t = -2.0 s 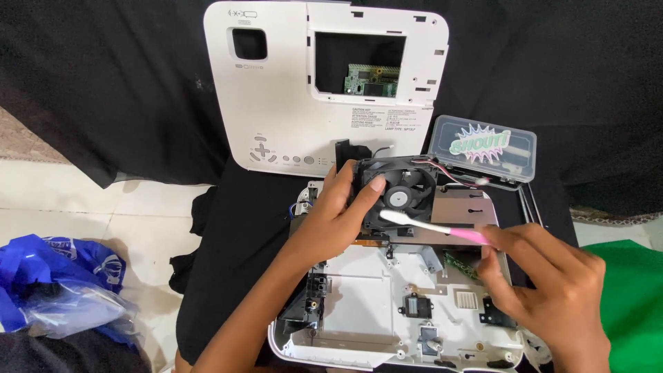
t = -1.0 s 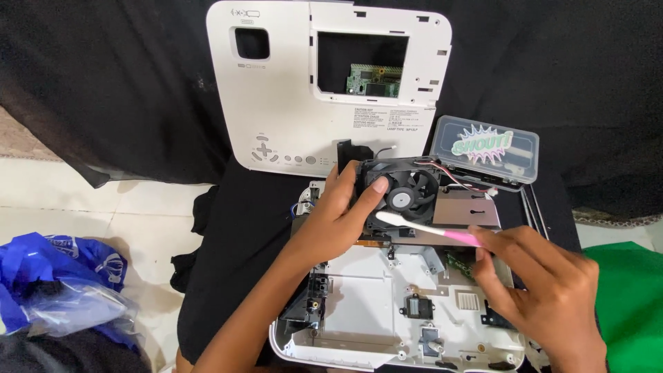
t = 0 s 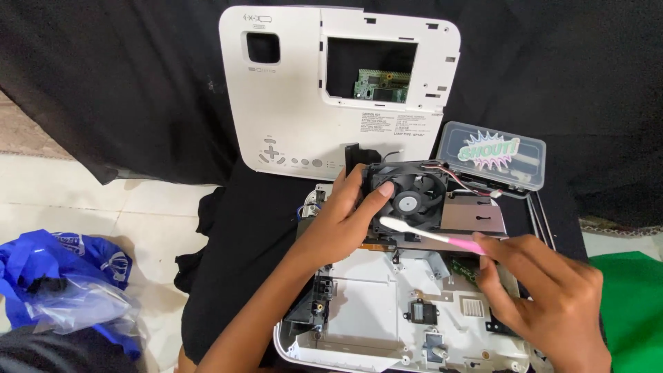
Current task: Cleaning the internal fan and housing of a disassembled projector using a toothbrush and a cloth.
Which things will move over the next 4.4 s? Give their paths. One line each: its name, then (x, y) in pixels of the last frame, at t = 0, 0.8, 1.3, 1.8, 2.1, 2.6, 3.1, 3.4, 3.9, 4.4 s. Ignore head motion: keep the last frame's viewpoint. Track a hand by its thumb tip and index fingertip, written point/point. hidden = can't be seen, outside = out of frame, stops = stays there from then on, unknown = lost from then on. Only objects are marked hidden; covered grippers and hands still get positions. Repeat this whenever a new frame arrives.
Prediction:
pink and white toothbrush: (460, 242) (465, 236) (477, 232) (477, 234) (461, 235) (465, 233) (462, 234) (463, 233) (459, 234) (457, 237)
left hand: (385, 185)/(391, 191) (384, 184)/(386, 198) (381, 183)/(388, 193) (378, 182)/(389, 189) (380, 185)/(376, 201) (378, 184)/(386, 196) (378, 183)/(380, 165) (379, 184)/(383, 167) (376, 184)/(391, 177) (377, 182)/(364, 161)
right hand: (488, 253)/(476, 245) (492, 250)/(482, 239) (504, 243)/(497, 239) (503, 248)/(499, 240) (487, 250)/(478, 242) (489, 249)/(484, 242) (489, 250)/(482, 241) (488, 248)/(481, 239) (487, 250)/(478, 240) (485, 251)/(476, 244)

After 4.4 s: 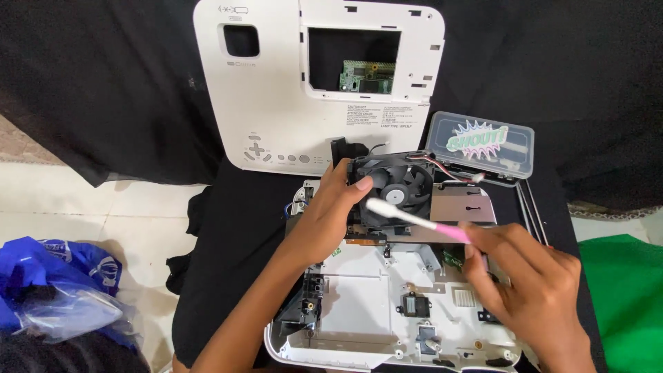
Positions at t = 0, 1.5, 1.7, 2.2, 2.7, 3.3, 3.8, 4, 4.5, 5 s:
pink and white toothbrush: (446, 230) (439, 237) (459, 221) (583, 233) (554, 278) (524, 323) hidden hidden hidden hidden
crumpled white cloth: (534, 340) (534, 340) (534, 340) (534, 340) (525, 326) (584, 325) (373, 215) (373, 216) (373, 216) (393, 222)
left hand: (363, 177)/(351, 155) (360, 176)/(348, 157) (362, 175)/(348, 157) (370, 181)/(373, 189) (369, 182)/(378, 183) (366, 181)/(374, 185) (367, 182)/(364, 157) (367, 188)/(369, 171) (370, 187)/(369, 176) (374, 186)/(367, 166)
right hand: (474, 243)/(466, 236) (467, 247)/(458, 239) (482, 236)/(477, 226) (591, 257)/(588, 234) (552, 331)/(535, 301) (610, 311)/(590, 295) (386, 200)/(381, 194) (383, 220)/(374, 223) (395, 222)/(385, 229) (401, 218)/(391, 218)

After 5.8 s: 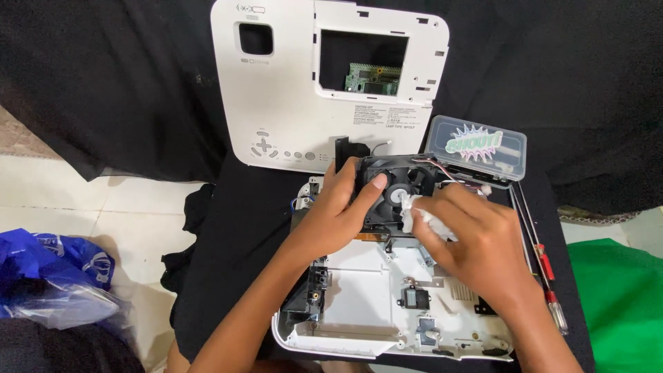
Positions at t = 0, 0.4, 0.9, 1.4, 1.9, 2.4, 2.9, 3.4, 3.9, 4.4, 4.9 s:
crumpled white cloth: (425, 217) (424, 213) (426, 214) (452, 216) (409, 199) (428, 198) (433, 206) (407, 209) (399, 203) (398, 217) (418, 228)
left hand: (380, 177)/(371, 161) (382, 182)/(372, 165) (379, 181)/(358, 197) (386, 186)/(374, 198) (385, 187)/(366, 199) (386, 197)/(372, 204) (389, 201)/(375, 204) (387, 202)/(379, 206) (387, 204)/(373, 208) (390, 220)/(383, 184) (393, 200)/(385, 204)
right hand: (416, 210)/(412, 213) (415, 210)/(409, 213) (427, 220)/(417, 203) (446, 216)/(437, 204) (415, 208)/(410, 195) (428, 199)/(426, 184) (429, 204)/(428, 185) (409, 220)/(402, 192) (410, 220)/(404, 192) (414, 226)/(402, 210) (412, 235)/(410, 225)

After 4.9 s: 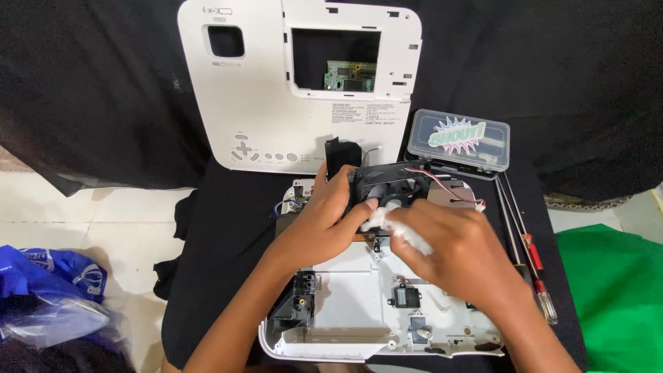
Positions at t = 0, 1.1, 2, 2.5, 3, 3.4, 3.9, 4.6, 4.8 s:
black fan with plastic housing: (382, 186) (379, 187) (378, 186) (360, 156) (394, 168) (412, 236) (387, 221) (367, 187) (390, 188)
crumpled white cloth: (396, 225) (404, 219) (400, 224) (460, 216) (450, 224) (480, 208) (478, 191) (465, 250) (505, 242)
left hand: (372, 198)/(366, 202) (365, 192)/(356, 199) (359, 190)/(359, 180) (372, 207)/(360, 195) (394, 240)/(403, 231) (244, 175)/(309, 118) (369, 285)/(376, 158) (372, 252)/(335, 134) (285, 170)/(337, 156)
right hand: (393, 233)/(390, 222) (404, 221)/(401, 213) (399, 230)/(396, 216) (456, 189)/(444, 204) (432, 190)/(427, 208) (443, 211)/(434, 181) (437, 181)/(449, 165) (405, 261)/(438, 257) (440, 250)/(457, 232)

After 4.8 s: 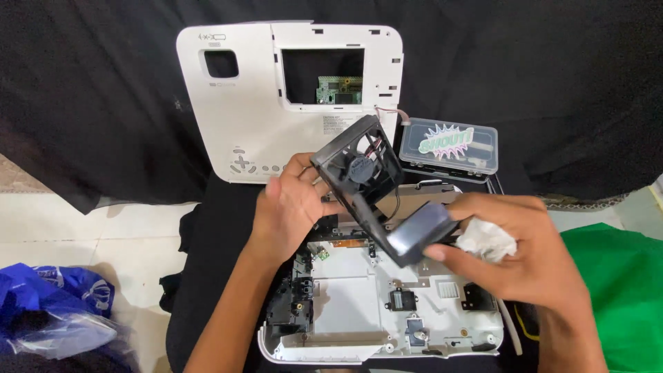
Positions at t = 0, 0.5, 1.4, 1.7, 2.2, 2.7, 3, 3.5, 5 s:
black fan with plastic housing: (375, 193) (399, 203) (405, 209) (404, 210) (392, 192) (388, 175) (394, 183) (419, 205) (432, 185)
crumpled white cloth: (485, 239) (496, 220) (496, 210) (497, 216) (487, 190) (464, 200) (478, 210) (504, 243) (500, 226)
left hand: (275, 180)/(326, 165) (336, 182)/(358, 143) (335, 184)/(375, 172) (336, 185)/(337, 176) (341, 204)/(355, 172) (371, 239)/(333, 152) (356, 229)/(355, 158) (350, 244)/(306, 234) (355, 202)/(383, 176)
right hand: (425, 249)/(440, 232) (454, 212)/(476, 197) (474, 187)/(457, 218) (471, 192)/(467, 228) (459, 159)/(437, 174) (423, 176)/(443, 213) (439, 199)/(426, 210) (481, 252)/(467, 260) (499, 188)/(497, 223)

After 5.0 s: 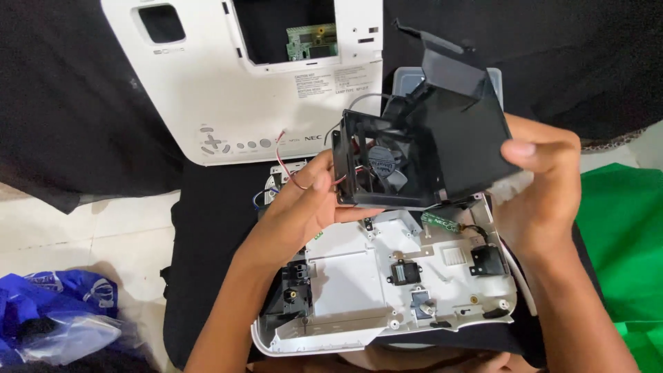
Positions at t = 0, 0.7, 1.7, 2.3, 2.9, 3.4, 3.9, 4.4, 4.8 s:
black fan with plastic housing: (425, 145) (413, 153) (383, 193) (350, 170) (344, 181) (340, 171) (344, 169) (337, 163) (327, 159)
pink and white toothbrush: (521, 280) (521, 280) (521, 280) (521, 280) (521, 280) (526, 285) (566, 262) (435, 307) (370, 253)
crumpled white cloth: (512, 186) (509, 173) (509, 256) (517, 249) (517, 249) (517, 249) (550, 239) (547, 244) (547, 244)
left hand: (332, 177)/(367, 142) (338, 191)/(344, 152) (328, 178)/(331, 128) (299, 168)/(310, 139) (256, 135)/(296, 119) (248, 134)/(300, 119) (253, 132)/(303, 115) (242, 136)/(295, 115) (226, 141)/(280, 111)
right hand: (509, 140)/(507, 184) (483, 175)/(484, 189) (498, 264)/(500, 231) (553, 252)/(556, 229) (536, 252)/(551, 243) (524, 291)/(532, 279) (616, 308)/(590, 320) (470, 345)/(457, 335) (400, 296)/(393, 283)

